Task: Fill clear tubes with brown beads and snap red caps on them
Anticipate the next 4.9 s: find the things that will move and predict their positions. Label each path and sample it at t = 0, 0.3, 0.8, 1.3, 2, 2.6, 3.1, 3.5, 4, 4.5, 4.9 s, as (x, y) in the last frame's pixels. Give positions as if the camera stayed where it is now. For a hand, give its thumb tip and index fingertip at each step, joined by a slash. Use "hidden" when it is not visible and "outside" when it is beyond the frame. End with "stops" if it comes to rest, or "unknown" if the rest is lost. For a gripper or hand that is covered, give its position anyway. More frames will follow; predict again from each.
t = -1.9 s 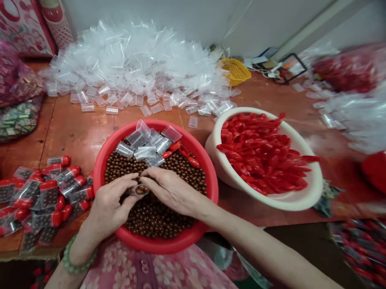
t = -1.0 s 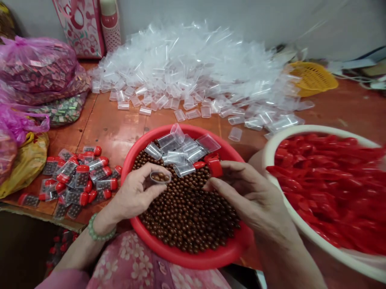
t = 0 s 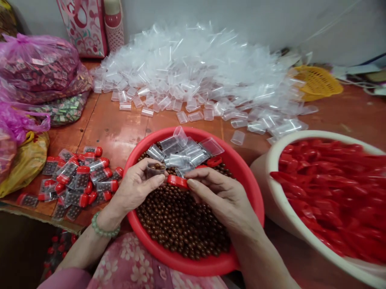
clear plastic tube: (156, 170) (157, 177) (156, 175) (150, 173) (169, 184) (163, 187) (162, 188) (162, 186) (172, 179) (161, 179) (179, 176)
red cap: (177, 182) (170, 190) (166, 189) (162, 178) (181, 174) (170, 181) (170, 173) (170, 174) (183, 167) (171, 173) (193, 159)
left hand: (170, 177)/(165, 169) (174, 186)/(168, 178) (168, 182)/(165, 174) (155, 177)/(156, 170) (180, 192)/(184, 184) (186, 200)/(179, 201) (182, 210)/(173, 194) (182, 211)/(178, 181) (158, 162)/(161, 162) (157, 158)/(169, 168) (157, 159)/(170, 168)
right hand: (187, 181)/(184, 180) (177, 182)/(176, 182) (172, 173)/(169, 170) (159, 181)/(155, 168) (179, 177)/(180, 167) (170, 185)/(166, 177) (171, 177)/(168, 169) (170, 177)/(172, 164) (179, 174)/(182, 163) (175, 177)/(179, 163) (176, 170)/(178, 158)

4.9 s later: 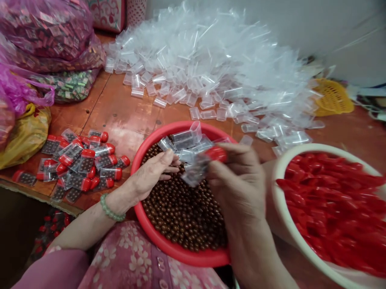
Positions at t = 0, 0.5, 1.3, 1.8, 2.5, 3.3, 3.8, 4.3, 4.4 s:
clear plastic tube: (196, 170) (182, 175) (176, 171) (176, 173) (177, 180) (184, 179) (184, 180) (179, 168) (180, 171)
red cap: (215, 155) (191, 161) (192, 158) (205, 155) (196, 167) (214, 166) (213, 166) (213, 164) (211, 162)
left hand: (174, 150)/(183, 162) (170, 148)/(179, 158) (188, 181)/(191, 172) (189, 185)/(197, 176) (192, 192)/(186, 193) (190, 192)/(192, 187) (192, 190)/(194, 186) (189, 183)/(191, 176) (188, 184)/(191, 174)
right hand: (194, 164)/(198, 152) (184, 168)/(185, 157) (189, 161)/(190, 151) (206, 157)/(205, 148) (186, 174)/(193, 164) (202, 168)/(211, 160) (200, 169)/(209, 161) (205, 166)/(209, 156) (207, 164)/(207, 152)

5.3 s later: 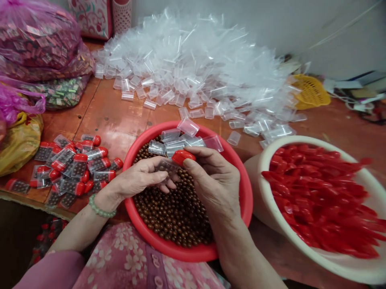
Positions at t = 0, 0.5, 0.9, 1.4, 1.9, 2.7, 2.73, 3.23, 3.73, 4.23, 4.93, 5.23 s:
clear plastic tube: (168, 168) (167, 171) (167, 171) (164, 169) (163, 170) (164, 172) (164, 172) (164, 180) hidden hidden (87, 179) (87, 179)
red cap: (183, 157) (183, 156) (178, 157) (170, 159) (169, 163) (165, 163) (165, 163) (164, 167) (153, 184) (88, 161) (86, 168) (86, 168)
clear plastic tube: hidden hidden hidden hidden hidden hidden hidden hidden (200, 180) (210, 176) (176, 194) (174, 193)
left hand: (175, 176)/(180, 171) (167, 188)/(183, 171) (170, 186)/(180, 174) (177, 181)/(176, 175) (175, 176)/(172, 175) (172, 177)/(176, 172) (173, 178)/(176, 172) (162, 150)/(169, 168) (151, 164)/(154, 184) (97, 157)/(102, 149) (158, 177)/(153, 179) (155, 193)/(156, 194)
right hand: (182, 160)/(185, 150) (183, 160)/(186, 150) (177, 160)/(178, 152) (170, 160)/(173, 155) (164, 174)/(169, 161) (155, 180)/(160, 153) (155, 180)/(159, 153) (151, 181)/(156, 155) (151, 189)/(145, 169) (203, 185)/(201, 168) (173, 198)/(173, 196) (163, 204)/(162, 199)

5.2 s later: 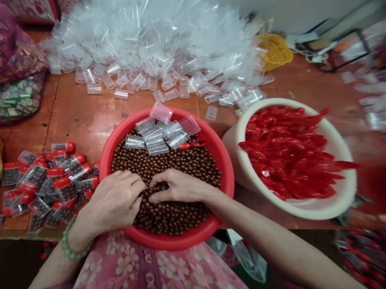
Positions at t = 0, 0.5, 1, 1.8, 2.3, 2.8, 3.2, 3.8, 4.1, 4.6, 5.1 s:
clear plastic tube: (157, 189) (161, 192) (145, 180) (134, 178) (134, 181) (133, 180) (135, 191) (128, 175) (132, 174) (129, 171) (119, 166)
red cap: (186, 146) (186, 146) (181, 149) (171, 163) (176, 158) (157, 161) (155, 162) (170, 146) (162, 157) (169, 149) (154, 155)
left hand: (139, 194)/(141, 193) (160, 197)/(161, 195) (153, 185)/(151, 178) (151, 187)/(149, 171) (151, 187)/(148, 170) (152, 187)/(148, 169) (149, 191)/(149, 179) (152, 181)/(148, 160) (155, 180)/(153, 164) (152, 173)/(148, 162) (146, 168)/(140, 158)
right hand: (149, 202)/(149, 196) (157, 186)/(150, 191) (182, 150)/(181, 147) (168, 171)/(163, 161) (168, 166)/(158, 163) (157, 161)/(150, 157) (154, 163)/(150, 157) (170, 142)/(164, 138) (163, 151)/(163, 129) (172, 143)/(174, 124) (162, 157)/(159, 139)

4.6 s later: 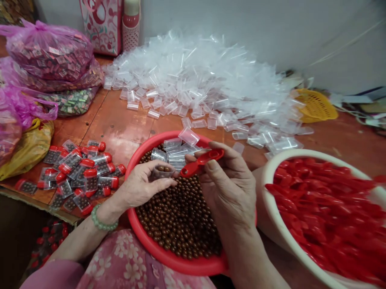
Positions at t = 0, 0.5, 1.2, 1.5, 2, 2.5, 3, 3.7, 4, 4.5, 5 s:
clear plastic tube: (163, 171) (155, 166) (157, 170) (159, 170) (165, 169) (166, 175) (165, 172) (163, 174) (163, 177) (166, 175) (162, 174)
red cap: (200, 163) (183, 166) (181, 169) (187, 169) (187, 165) (171, 167) (182, 168) (176, 163) (178, 163) (177, 161) (168, 165)
left hand: (178, 181)/(176, 171) (174, 175)/(168, 166) (151, 146)/(175, 168) (151, 146)/(176, 168) (172, 181)/(179, 172) (179, 187)/(182, 186) (175, 181)/(179, 178) (168, 190)/(181, 175) (161, 188)/(181, 174) (174, 189)/(183, 178) (175, 185)/(179, 180)
right hand: (206, 158)/(210, 144) (189, 170)/(191, 154) (180, 174)/(174, 158) (187, 169)/(188, 163) (188, 166)/(186, 158) (174, 169)/(166, 162) (186, 168)/(180, 161) (179, 166)/(173, 157) (180, 165)/(173, 157) (180, 162)/(177, 154) (171, 167)/(168, 163)

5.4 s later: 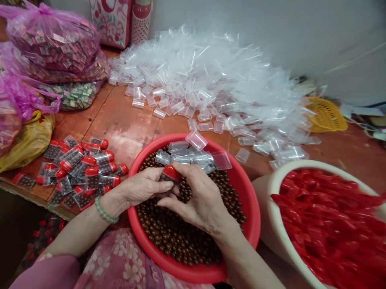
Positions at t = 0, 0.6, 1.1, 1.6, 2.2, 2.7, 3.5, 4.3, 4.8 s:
clear plastic tube: (166, 179) (164, 192) (163, 186) (161, 193) (121, 177) (97, 167) stops
red cap: (172, 173) (167, 171) (164, 175) (161, 179) (127, 170) (107, 165) stops
clear plastic tube: (163, 157) (163, 157) (163, 157) (163, 157) (163, 157) (161, 157) (189, 198) (167, 194) (171, 188)
left hand: (182, 188)/(179, 188) (173, 173)/(183, 187) (162, 167)/(166, 175) unknown
right hand: (158, 196)/(168, 167) (156, 190)/(166, 165) (153, 189)/(160, 167) (152, 188)/(157, 166) (185, 166)/(186, 159) (161, 162)/(159, 152) (190, 199)/(189, 197) (165, 201)/(163, 187) (170, 198)/(164, 180)

